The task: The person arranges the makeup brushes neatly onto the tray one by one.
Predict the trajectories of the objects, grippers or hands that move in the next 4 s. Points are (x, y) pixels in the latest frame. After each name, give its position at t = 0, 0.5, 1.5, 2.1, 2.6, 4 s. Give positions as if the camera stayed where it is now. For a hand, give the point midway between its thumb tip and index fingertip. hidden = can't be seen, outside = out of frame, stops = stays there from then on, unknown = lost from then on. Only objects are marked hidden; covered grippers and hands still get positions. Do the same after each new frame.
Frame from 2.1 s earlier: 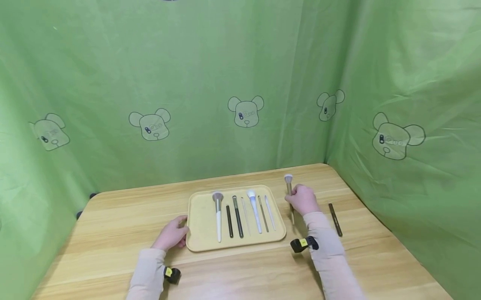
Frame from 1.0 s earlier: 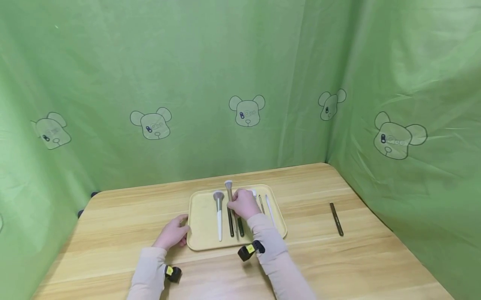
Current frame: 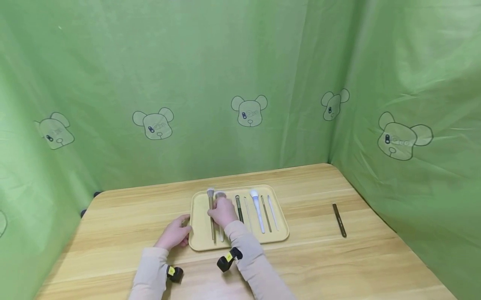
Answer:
right hand: (224, 211) (222, 212) (220, 208) (220, 209) (219, 209) (230, 203)

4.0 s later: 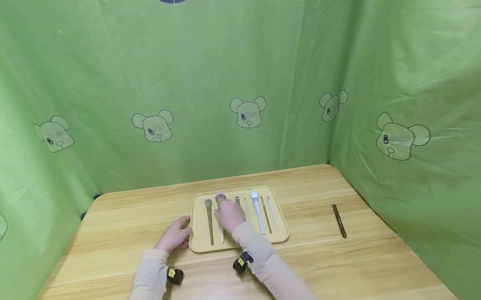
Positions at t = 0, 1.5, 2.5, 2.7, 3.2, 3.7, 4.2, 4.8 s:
dark makeup pencil: (339, 221) (339, 221) (339, 221) (339, 221) (342, 221) (340, 219) (339, 212) (328, 204)
right hand: (229, 204) (294, 194) (348, 211) (350, 216) (351, 217) (350, 217) (349, 208) (339, 201)

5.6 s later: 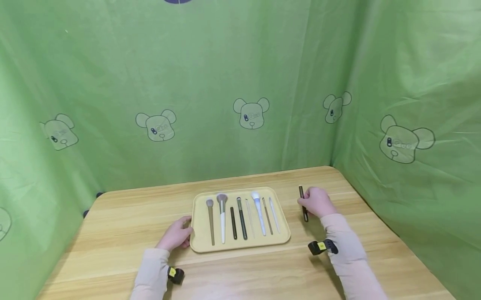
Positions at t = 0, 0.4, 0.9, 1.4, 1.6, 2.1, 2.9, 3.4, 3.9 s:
dark makeup pencil: (304, 203) (280, 204) (252, 205) (225, 210) (214, 213) (203, 218) (200, 225) stops
right hand: (313, 200) (290, 200) (263, 202) (236, 207) (227, 210) (215, 214) (211, 219) stops

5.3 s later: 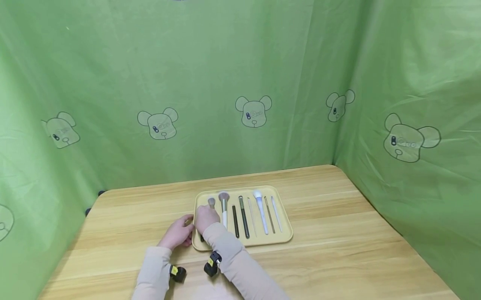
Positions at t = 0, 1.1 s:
right hand: (212, 218) (222, 209)

